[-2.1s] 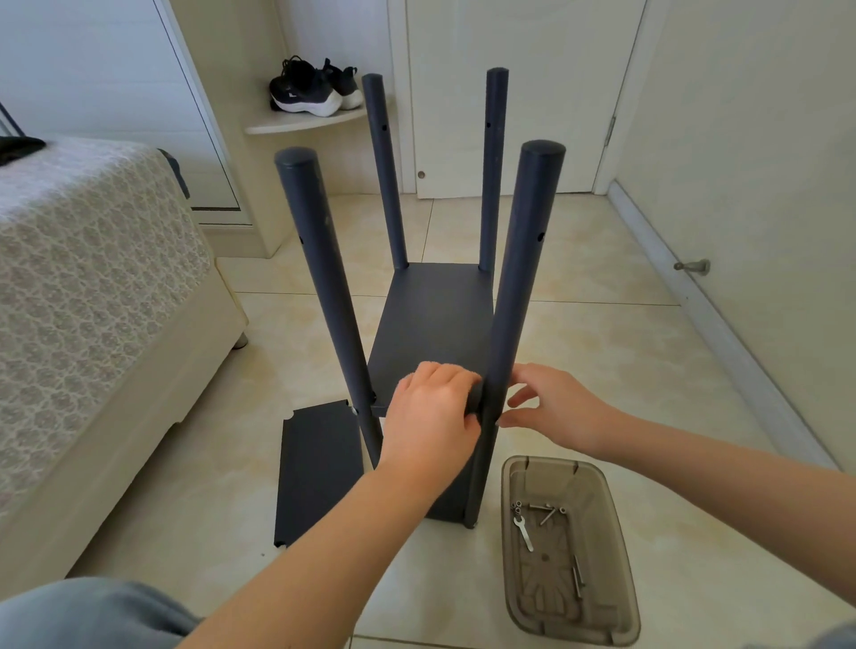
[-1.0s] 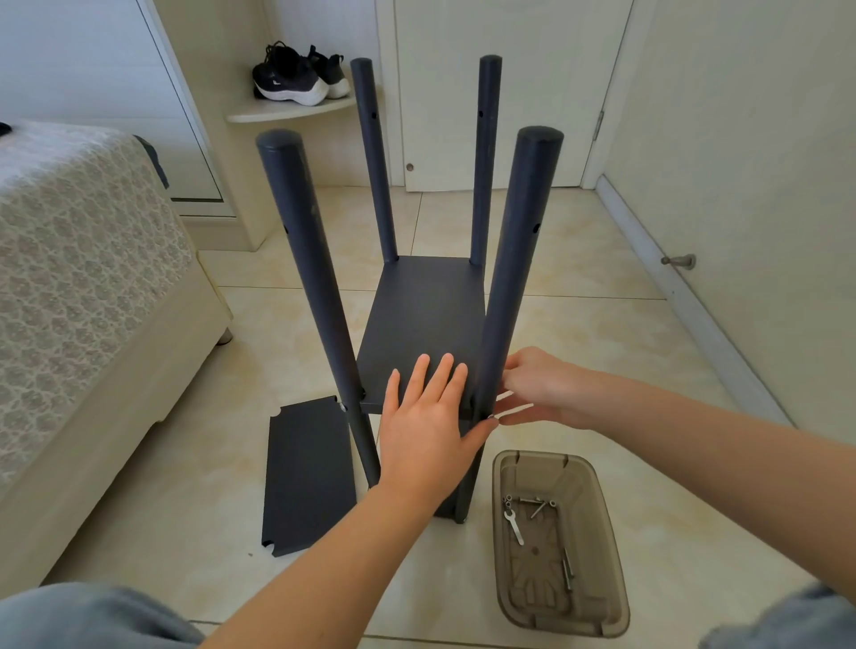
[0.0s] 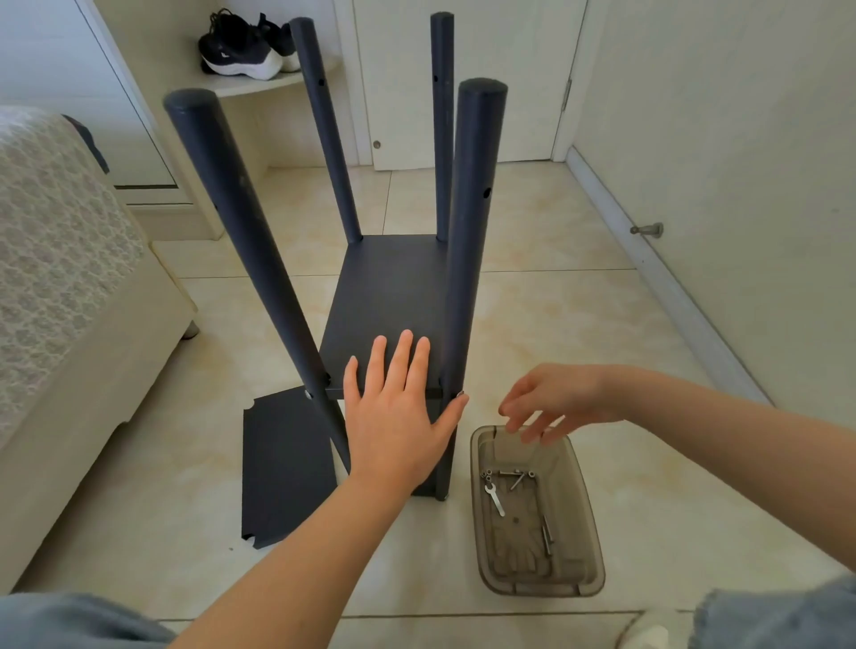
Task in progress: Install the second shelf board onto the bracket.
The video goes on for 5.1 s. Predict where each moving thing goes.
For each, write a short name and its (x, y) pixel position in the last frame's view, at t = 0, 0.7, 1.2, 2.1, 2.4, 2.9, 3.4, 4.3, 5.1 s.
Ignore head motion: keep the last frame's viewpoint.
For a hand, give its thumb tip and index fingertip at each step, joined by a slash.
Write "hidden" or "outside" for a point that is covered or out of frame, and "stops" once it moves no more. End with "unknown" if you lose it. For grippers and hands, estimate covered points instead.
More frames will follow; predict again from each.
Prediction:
black four-post shelf rack: (391, 305) (401, 308) (407, 306) (407, 306) (409, 307) (399, 307) (363, 303) (271, 302) (239, 340)
left hand: (466, 387)/(422, 332) (465, 387)/(425, 343) (466, 386)/(426, 350) (468, 382)/(425, 355) (471, 383)/(424, 355) (472, 385)/(426, 343) (434, 384)/(401, 333) (328, 345)/(317, 333) (263, 382)/(255, 361)
right hand: (502, 408)/(502, 413) (497, 480)/(499, 485) (491, 481)/(487, 479) (514, 472)/(511, 477) (535, 458)/(532, 463) (499, 395)/(501, 398) (435, 376)/(422, 389) (349, 341)/(346, 368) (315, 353)/(311, 364)

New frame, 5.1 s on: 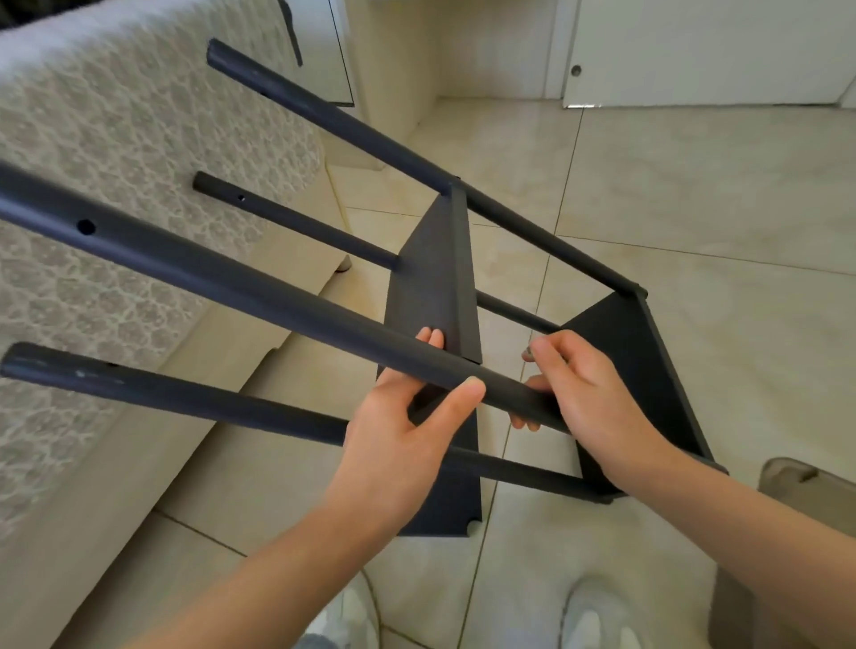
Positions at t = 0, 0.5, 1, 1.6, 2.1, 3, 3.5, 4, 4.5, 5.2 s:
black four-post shelf rack: (435, 301) (473, 344) (454, 385) (449, 389) (449, 386) (449, 369) stops
small metal nut: (528, 355) (557, 389) hidden hidden hidden hidden hidden hidden hidden hidden
left hand: (473, 379)/(451, 335) (500, 432)/(470, 380) (473, 489)/(454, 443) (454, 483)/(463, 493) (461, 489)/(419, 449) (466, 487)/(470, 403) (460, 491)/(466, 411) stops
right hand: (530, 342)/(518, 355) (554, 379)/(550, 388) (518, 425)/(520, 427) (499, 435)/(506, 440) (499, 436)/(504, 445) (458, 443)/(459, 450) (453, 456)/(450, 462) (452, 461)/(454, 465) (450, 465)/(447, 476) (444, 466)/(452, 476)

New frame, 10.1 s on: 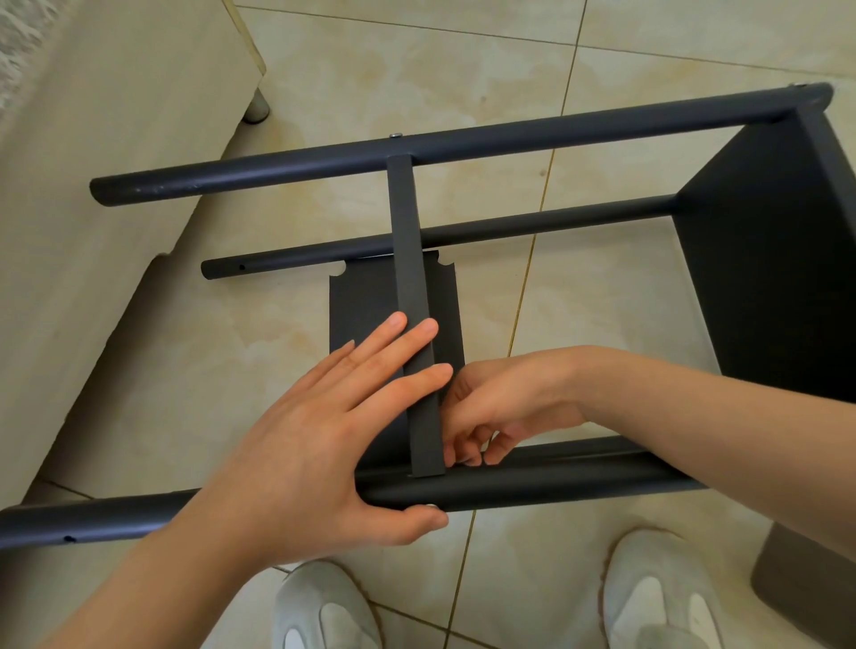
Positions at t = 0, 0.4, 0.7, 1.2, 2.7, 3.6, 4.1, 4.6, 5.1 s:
black four-post shelf rack: (412, 301) (412, 301) (412, 302) (412, 303) (420, 319) (425, 349) (441, 320) hidden hidden
left hand: (448, 517)/(452, 367) (450, 517)/(451, 367) (451, 521)/(451, 367) (450, 518)/(451, 366) (460, 538)/(469, 362) (331, 485)/(339, 451) (333, 427)/(330, 395) unknown
right hand: (425, 451)/(442, 467) (425, 451)/(440, 467) (426, 457)/(439, 464) (423, 450)/(438, 463) (530, 472)/(516, 473) (541, 482)/(506, 443) (612, 446)/(560, 390) outside/(761, 274) unknown

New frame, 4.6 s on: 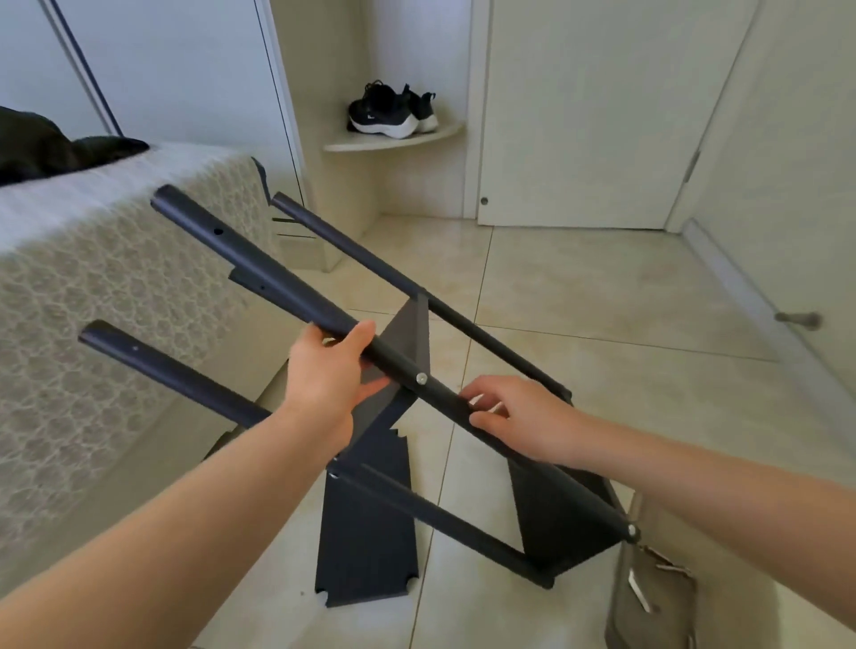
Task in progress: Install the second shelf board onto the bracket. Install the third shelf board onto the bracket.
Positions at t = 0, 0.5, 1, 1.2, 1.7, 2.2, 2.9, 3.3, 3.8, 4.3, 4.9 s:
black four-post shelf rack: (399, 364) (441, 346) (488, 399) (503, 414) (509, 422) (504, 419) (553, 397) (583, 395) (581, 409) (579, 419) (605, 412)
left hand: (366, 323)/(355, 317) (442, 308)/(422, 291) (503, 429)/(499, 380) (523, 487)/(518, 429) (524, 509)/(532, 436) (440, 460)/(459, 388) (465, 379)/(471, 311) (494, 375)/(500, 317) (471, 416)/(481, 337) (470, 438)/(481, 398) (403, 489)/(402, 467)
right hand: (466, 414)/(452, 396) (488, 465)/(484, 441) (632, 468)/(625, 447) (701, 428)/(703, 416) (698, 394)/(728, 364) (702, 414)/(713, 377) (785, 440)/(799, 382) (831, 444)/(848, 388) (821, 453)/(834, 383) (819, 476)/(825, 437) (770, 580)/(792, 575)

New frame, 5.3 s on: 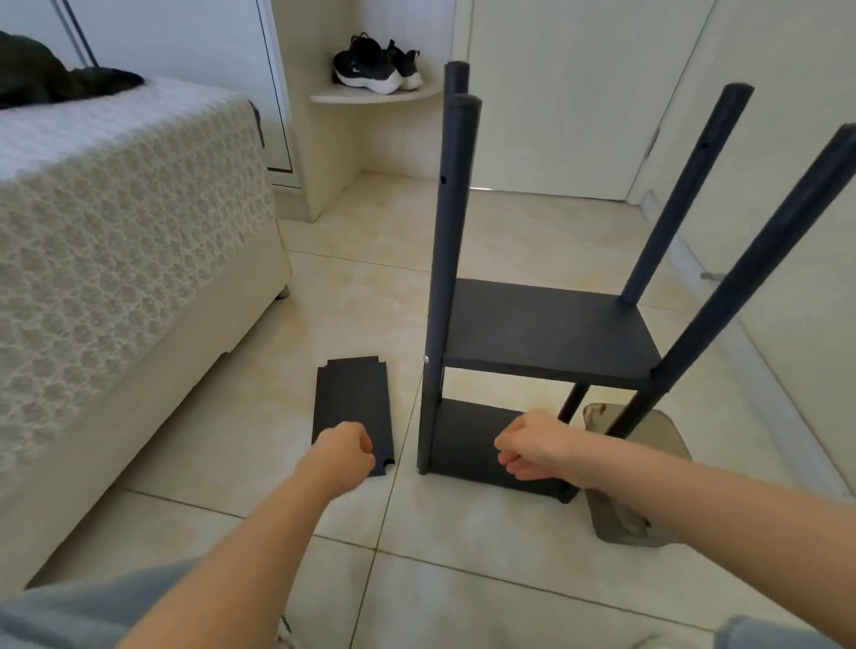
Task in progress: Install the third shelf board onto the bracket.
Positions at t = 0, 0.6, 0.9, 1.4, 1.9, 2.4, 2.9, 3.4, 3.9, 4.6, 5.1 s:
black notched shelf board: (353, 405) (353, 405) (353, 405) (346, 420) (339, 430) (314, 402) (336, 393) (424, 331) (519, 241) (640, 19) (594, 83)
left hand: (366, 452)/(367, 446) (318, 473)/(321, 465) (323, 474)/(314, 460) (327, 464)/(297, 454) (305, 466)/(295, 472) (273, 429)/(277, 436) (184, 348)/(215, 361) (250, 277)/(273, 298) (304, 125)/(347, 162) outside outside/(454, 21)
right hand: (497, 440)/(500, 442) (391, 480)/(395, 485) (383, 472)/(403, 457) (381, 470)/(391, 469) (368, 467)/(380, 465) (346, 424)/(348, 417) (454, 372)/(434, 378) (625, 308)/(585, 318) (782, 216)/(718, 235) outside (803, 44)/(770, 75)

